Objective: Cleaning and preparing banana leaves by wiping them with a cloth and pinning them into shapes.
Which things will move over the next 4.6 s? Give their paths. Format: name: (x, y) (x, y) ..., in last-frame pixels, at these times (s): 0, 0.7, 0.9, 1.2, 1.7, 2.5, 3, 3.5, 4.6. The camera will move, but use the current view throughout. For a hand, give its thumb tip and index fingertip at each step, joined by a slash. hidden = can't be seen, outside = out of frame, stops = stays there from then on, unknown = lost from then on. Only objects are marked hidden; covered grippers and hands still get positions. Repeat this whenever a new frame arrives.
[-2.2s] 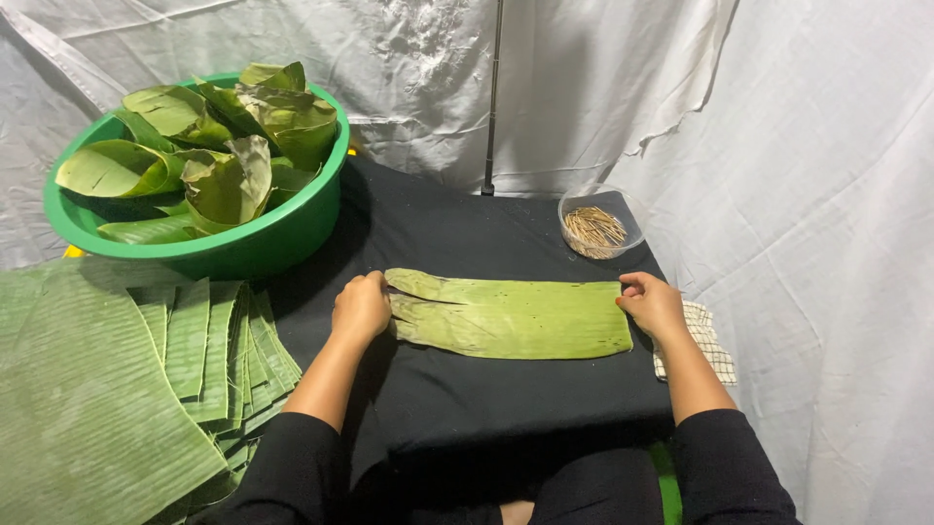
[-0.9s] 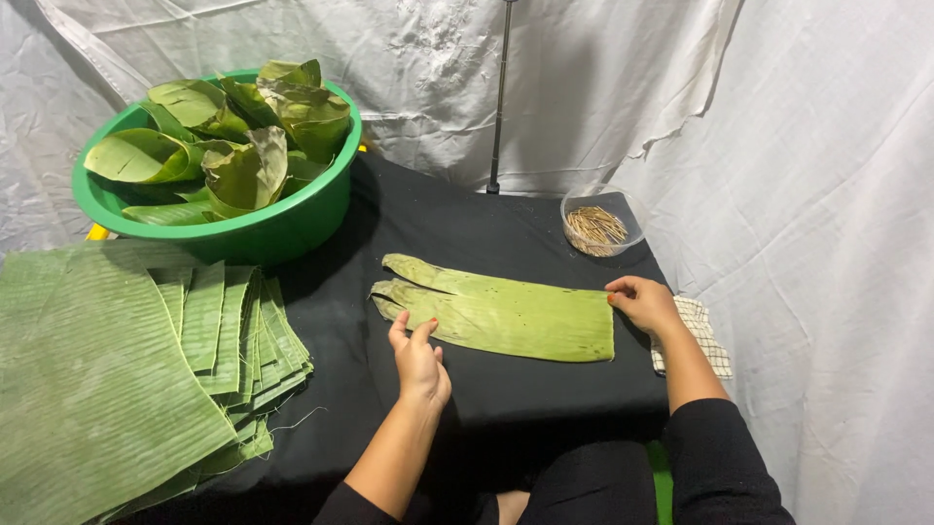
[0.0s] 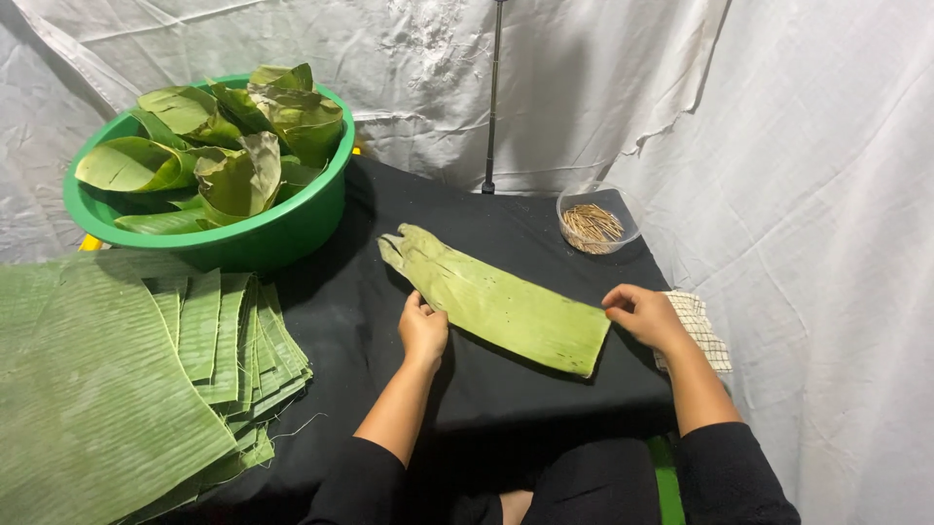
long yellow-green banana leaf with brown tip: (499, 306) (504, 327) (504, 358) (499, 352) (500, 370) (500, 370) (496, 370) (494, 375) (497, 367)
left hand: (443, 317)/(416, 291) (467, 327)/(455, 294) (452, 335)/(460, 297) (452, 340)/(466, 308) (466, 333)/(471, 316) (466, 331)/(473, 311) (468, 298)/(472, 287) (477, 300)/(476, 294) (453, 326)/(462, 297)
right hand: (610, 317)/(606, 306) (594, 317)/(590, 311) (581, 302)/(571, 305) (545, 287)/(542, 275) (519, 294)/(520, 279) (520, 282)/(514, 269) (507, 278)/(501, 274) (487, 293)/(484, 292) (508, 303)/(514, 283)

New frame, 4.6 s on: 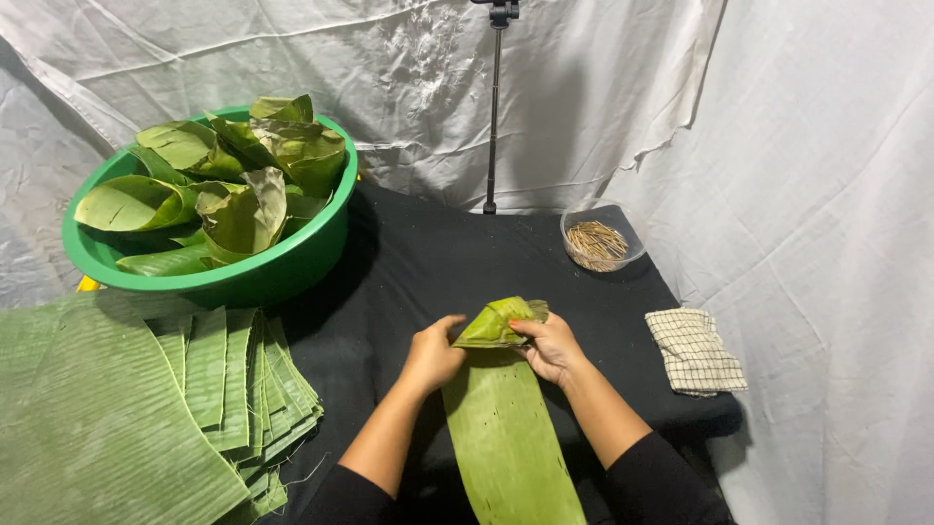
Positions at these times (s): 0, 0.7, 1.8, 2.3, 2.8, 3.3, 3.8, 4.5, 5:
long yellow-green banana leaf with brown tip: (504, 394) (518, 394) (513, 393) (513, 384) (530, 389) (547, 363) (529, 332) (535, 319) (519, 342)
left hand: (457, 353)/(465, 322) (464, 347)/(466, 328) (464, 347)/(458, 326) (457, 360)/(494, 351) (478, 389)/(494, 368) (482, 347)/(483, 357) (466, 336)/(465, 349) (477, 347)/(479, 304) (501, 398)/(505, 320)
right hand: (512, 326)/(518, 305) (515, 347)/(516, 334) (524, 383)/(524, 372) (541, 358)/(537, 358) (541, 359)/(534, 352) (535, 373)/(535, 366) (534, 392)/(523, 371) (532, 364)/(533, 349) (520, 375)/(519, 378)

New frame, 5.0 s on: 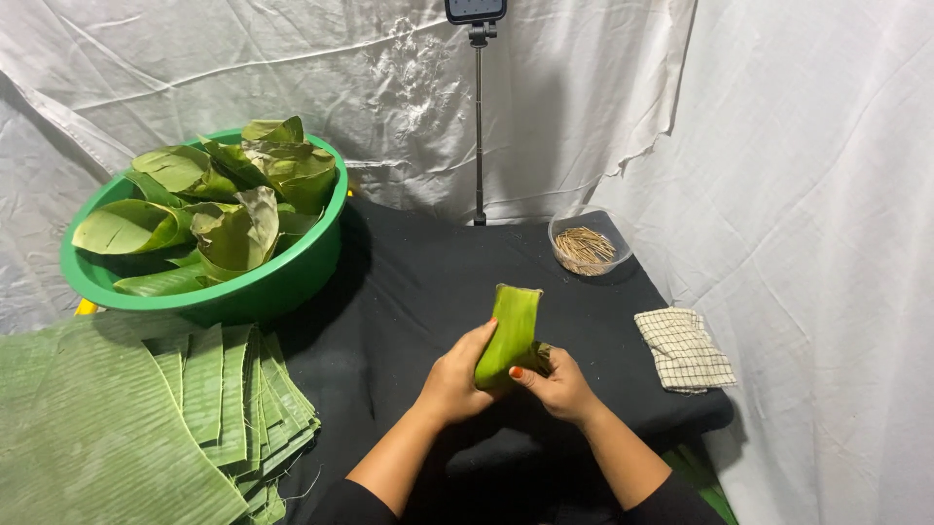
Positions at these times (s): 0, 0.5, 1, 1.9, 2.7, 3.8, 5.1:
long yellow-green banana leaf with brown tip: (509, 341) (507, 343) (517, 338) (518, 305) (511, 292) (533, 295) (531, 274)
left hand: (495, 397)/(495, 321) (507, 401)/(499, 310) (508, 397)/(505, 338) (514, 345)/(528, 340) (507, 330)/(517, 326) (510, 317)/(529, 316) (532, 337)/(504, 292)
right hand: (510, 373)/(510, 376) (499, 377)/(501, 378) (514, 359)/(521, 365) (568, 274)/(563, 255) (533, 310)/(545, 262) (545, 305)/(550, 303) (513, 331)/(584, 255)

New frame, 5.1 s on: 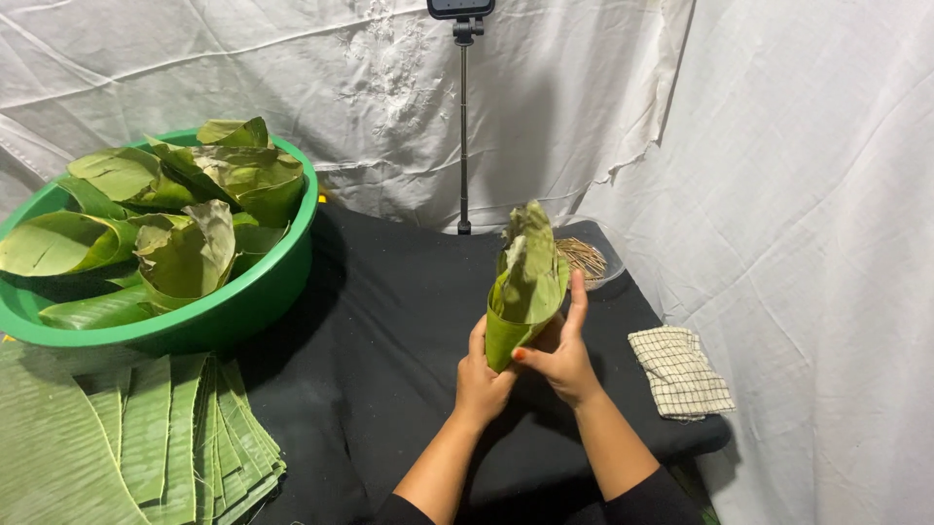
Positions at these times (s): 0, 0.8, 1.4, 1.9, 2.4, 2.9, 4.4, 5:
left hand: (523, 363)/(493, 313) (494, 341)/(479, 299) (530, 342)/(521, 339) (538, 292)/(537, 290) (526, 296)/(530, 300) (533, 299)/(537, 302) (533, 295)/(534, 286) (538, 292)/(541, 279)
right hand: (504, 361)/(579, 277) (514, 337)/(549, 284) (524, 362)/(536, 297) (583, 254)/(570, 238) (573, 254)/(566, 260) (572, 255)/(562, 247) (551, 279)/(552, 280) (555, 286)/(561, 279)

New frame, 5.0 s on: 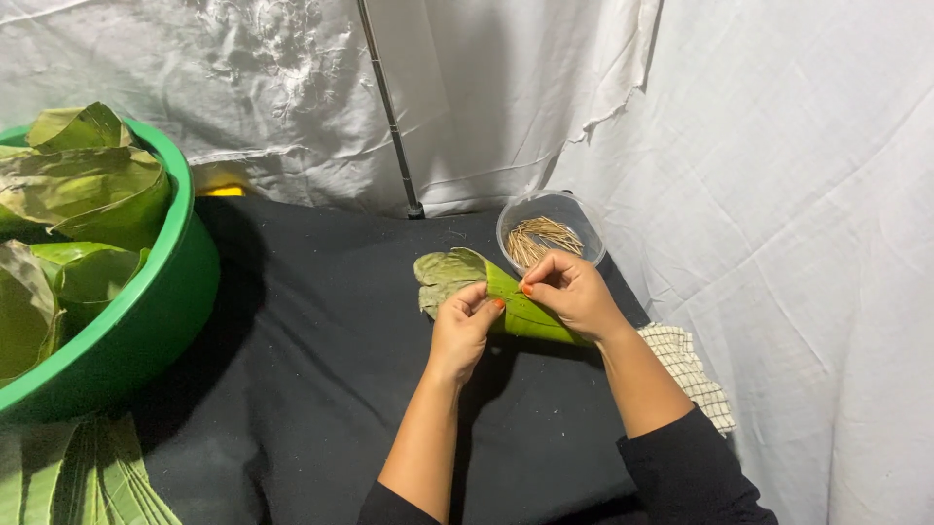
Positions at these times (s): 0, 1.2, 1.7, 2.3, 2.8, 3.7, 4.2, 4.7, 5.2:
long yellow-green banana leaf with brown tip: (499, 298) (501, 293) (499, 293) (503, 295) (552, 269) (239, 336) outside outside outside
small wooden toothpick: (517, 292) (523, 290) (522, 293) (543, 344) (578, 312) hidden hidden hidden hidden
left hand: (502, 301)/(505, 283) (515, 308)/(515, 282) (516, 310)/(516, 285) (520, 339)/(531, 317) (539, 345)/(531, 316) (197, 357)/(209, 344) outside outside outside
right hand: (520, 294)/(528, 285) (524, 293)/(552, 284) (523, 300)/(546, 291) (527, 336)/(517, 282) (591, 275)/(608, 203) (365, 243)/(311, 238) outside/(23, 190) (2, 212)/(8, 185) outside

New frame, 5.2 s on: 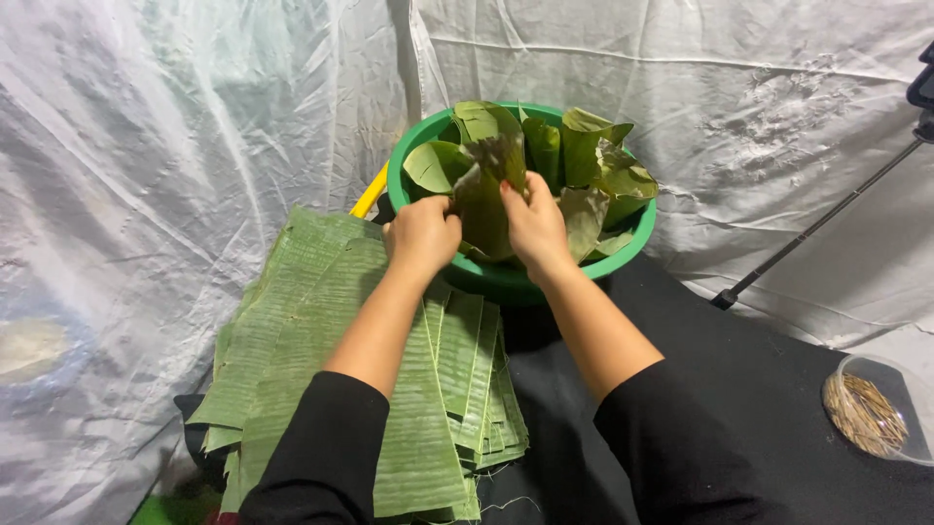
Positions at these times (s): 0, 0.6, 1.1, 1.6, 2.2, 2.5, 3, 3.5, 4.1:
long yellow-green banana leaf with brown tip: (489, 197) (463, 207) stops
wide ribbed green banana leaf: (365, 382) (365, 382) (365, 382) (338, 394) (350, 442) (429, 475) (652, 482) (713, 497) (732, 509)
left hand: (451, 220)/(454, 220) (416, 231)/(405, 196) (263, 356)/(246, 319) (275, 457)/(251, 443) outside/(258, 513) outside/(323, 515) (560, 505)/(559, 468) (619, 504)/(613, 456) outside/(657, 501)
right hand: (503, 187)/(506, 176) (512, 223)/(563, 179) (437, 367)/(448, 317) (406, 478)/(394, 464) (454, 515)/(454, 501) outside outside outside outside

